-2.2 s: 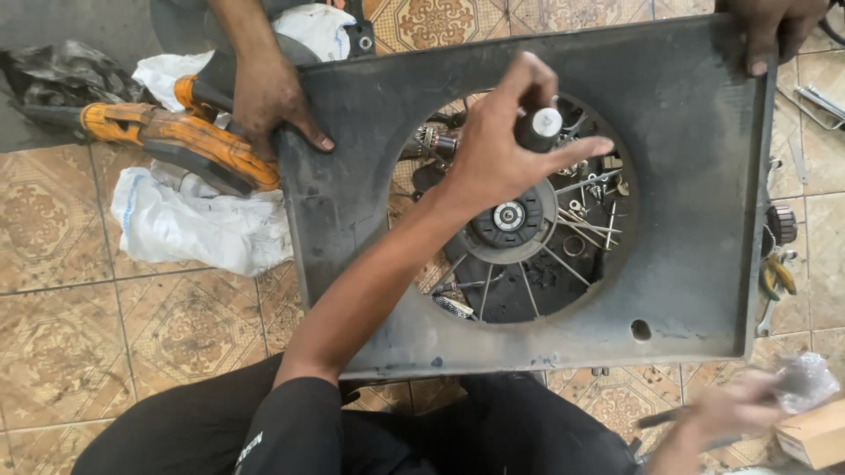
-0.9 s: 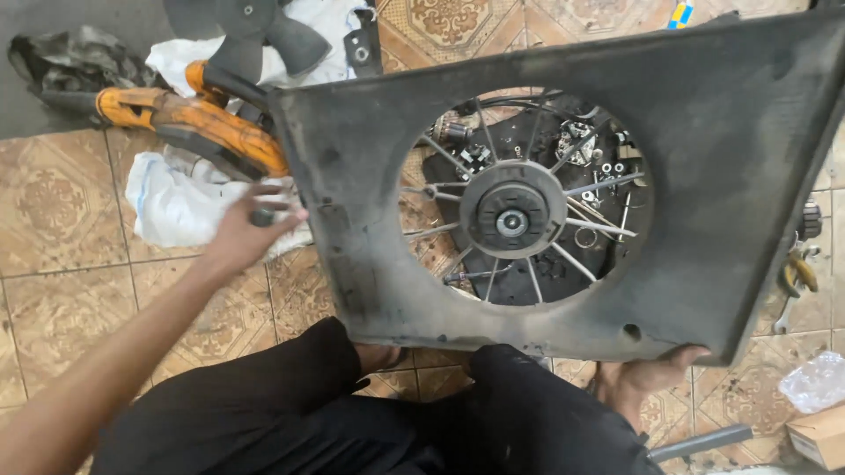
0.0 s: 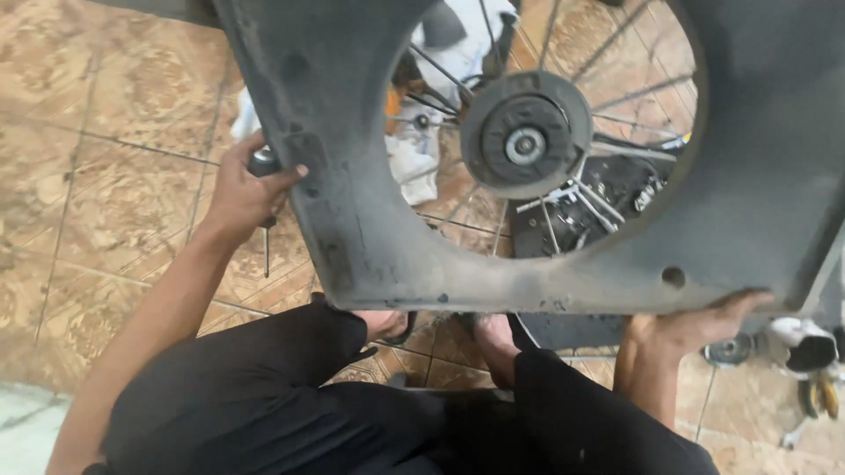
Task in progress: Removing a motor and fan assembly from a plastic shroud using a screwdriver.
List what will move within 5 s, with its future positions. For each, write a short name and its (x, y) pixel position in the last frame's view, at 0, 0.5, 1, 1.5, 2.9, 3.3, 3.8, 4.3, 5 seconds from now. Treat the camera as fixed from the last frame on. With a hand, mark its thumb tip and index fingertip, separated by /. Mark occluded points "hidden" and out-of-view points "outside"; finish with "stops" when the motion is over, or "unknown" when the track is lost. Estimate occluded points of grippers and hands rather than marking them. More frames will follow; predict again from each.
dark plastic fan shroud with motor: (535, 129) (271, 125) (153, 227) (206, 229) (192, 202) stops
black-handled screwdriver: (264, 178) (105, 315) (110, 427) (165, 401) (84, 217) (94, 206) (97, 211) (82, 234) (86, 246)
left hand: (298, 175)/(293, 138) (125, 292)/(111, 277) (117, 397)/(107, 398) (168, 374)/(162, 374) (179, 264)/(196, 246) (187, 251)/(197, 244) (195, 246)/(199, 237) (206, 244)/(207, 234) (194, 245)/(194, 235)
right hand: (767, 303)/(751, 264) (506, 122)/(505, 100) (245, 115)/(258, 116) (242, 122)/(273, 121) (95, 232)/(72, 212) (106, 220)/(81, 199) (109, 224)/(82, 205) (74, 242)/(85, 216) (85, 254)/(80, 241)

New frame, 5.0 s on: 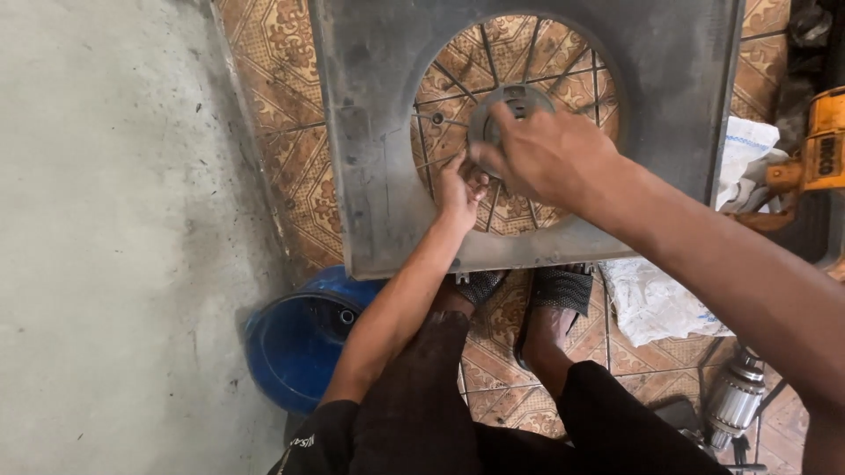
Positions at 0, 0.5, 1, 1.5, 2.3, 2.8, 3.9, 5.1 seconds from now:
black-handled screwdriver: (502, 145) (500, 141) (497, 150) (498, 148) (681, 218) outside (579, 150) (519, 153)
left hand: (463, 156)/(475, 153) (463, 154)/(475, 150) (467, 152)/(477, 149) (466, 159)/(476, 150) (449, 176)/(450, 177) (453, 158)/(462, 156) (447, 164)/(460, 166) (438, 158)/(458, 160)
right hand: (495, 153)/(502, 126) (491, 140)/(487, 110) (507, 165)/(489, 121) (502, 162)/(488, 124) (672, 255)/(690, 177) outside (558, 172)/(566, 142) (507, 162)/(516, 139)

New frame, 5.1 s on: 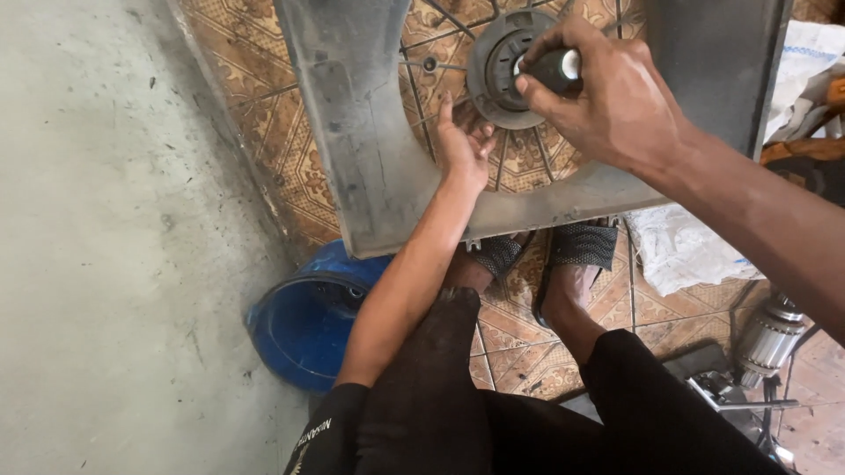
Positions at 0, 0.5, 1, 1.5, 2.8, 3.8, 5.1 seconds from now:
black-handled screwdriver: (551, 71) (543, 67) (536, 74) (518, 84) (510, 98) (505, 94) (493, 99)
left hand: (447, 97)/(471, 98) (451, 102)/(464, 97) (471, 105)/(458, 105) (463, 110)/(470, 99) (466, 122)/(477, 113) (484, 122)/(478, 101) (482, 124)/(473, 119)
right hand: (535, 85)/(546, 51) (519, 80)/(538, 45) (517, 81)/(526, 53) (490, 80)/(553, 90) (500, 78)/(520, 28) (501, 98)/(508, 54) (490, 111)/(496, 98)

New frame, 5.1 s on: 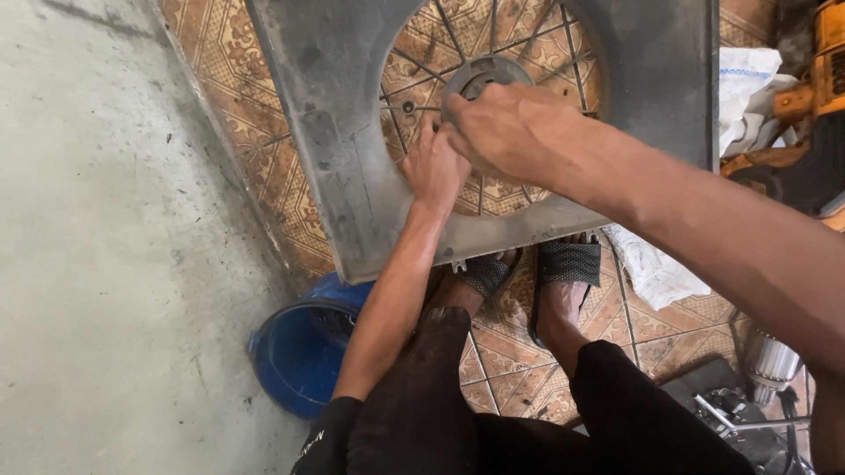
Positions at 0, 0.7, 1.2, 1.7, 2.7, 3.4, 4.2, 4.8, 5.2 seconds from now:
black-handled screwdriver: (462, 127) (464, 134) (619, 96) (581, 114) (563, 113) (558, 111) (544, 131) stops
left hand: (461, 143)/(453, 137) (456, 149)/(453, 140) (552, 273)/(549, 273) (556, 283)/(546, 291) (533, 137)/(536, 107) (532, 137)/(537, 123) (522, 142)/(533, 138) (512, 155)/(527, 131) (518, 152)/(522, 129)
right hand: (459, 139)/(465, 125) (472, 143)/(464, 114) (624, 107)/(621, 69) (587, 123)/(591, 95) (565, 118)/(576, 91) (557, 117)/(573, 95) (553, 102)/(571, 118) (562, 143)/(534, 104) (553, 138)/(533, 112)

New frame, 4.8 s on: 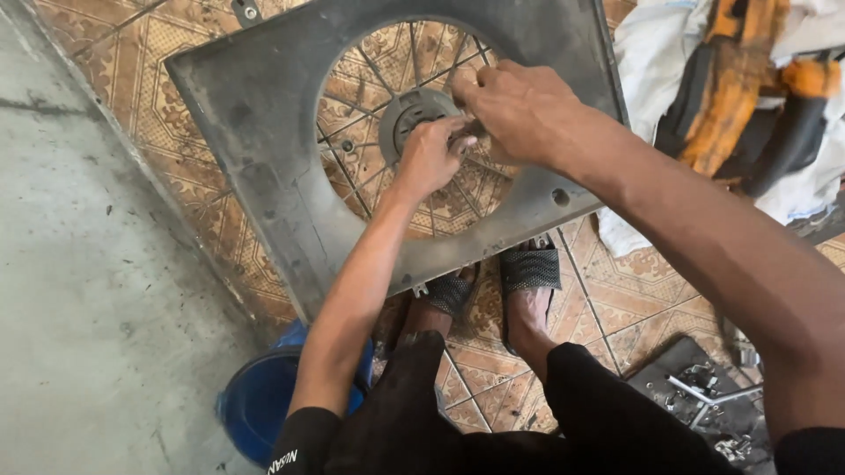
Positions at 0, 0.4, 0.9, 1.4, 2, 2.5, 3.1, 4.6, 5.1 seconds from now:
left hand: (462, 146)/(474, 122) (467, 143)/(469, 120) (459, 154)/(460, 129) (449, 149)/(452, 134) (450, 158)/(453, 143) (451, 154)/(453, 136) (442, 161)/(452, 136) (445, 148)/(447, 125) (447, 132)/(449, 131)
right hand: (500, 131)/(471, 95) (490, 127)/(468, 102) (490, 144)/(438, 84) (464, 127)/(454, 86) (466, 132)/(456, 107) (481, 144)/(452, 98) (473, 115)/(479, 99) (484, 121)/(481, 88) (489, 134)/(464, 89)

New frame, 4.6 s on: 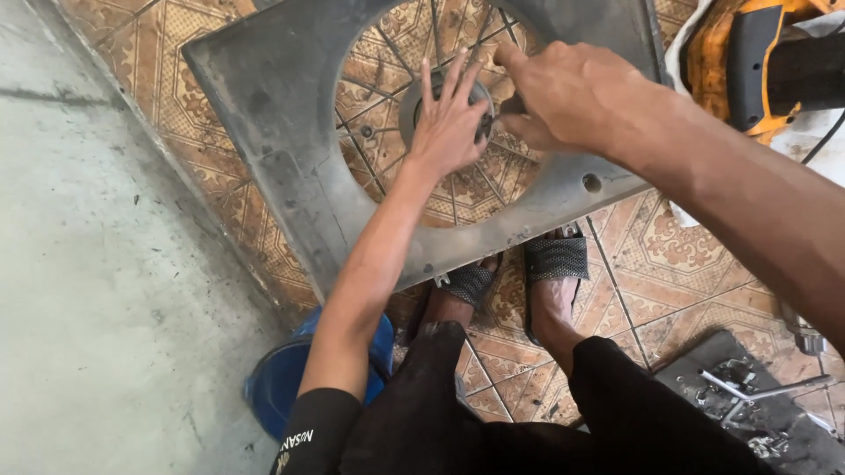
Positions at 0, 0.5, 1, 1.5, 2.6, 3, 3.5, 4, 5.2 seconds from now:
black-handled screwdriver: (512, 107) (507, 110) (510, 111) (500, 113) (587, 59) (581, 36) (493, 36) (477, 19) (458, 46)
left hand: (478, 138)/(480, 114) (480, 121)/(482, 120) (478, 124)/(482, 112) (475, 121)/(477, 112) (491, 193)/(494, 180) (533, 271)/(522, 271) (524, 275)/(514, 281) (544, 254)/(535, 272) (435, 65)/(452, 53)
right hand: (520, 107)/(517, 72) (525, 121)/(498, 74) (523, 112)/(507, 60) (514, 100)/(510, 67) (575, 87)/(581, 68) (606, 33)/(616, 62) (493, 49)/(486, 11) (477, 29)/outside outside

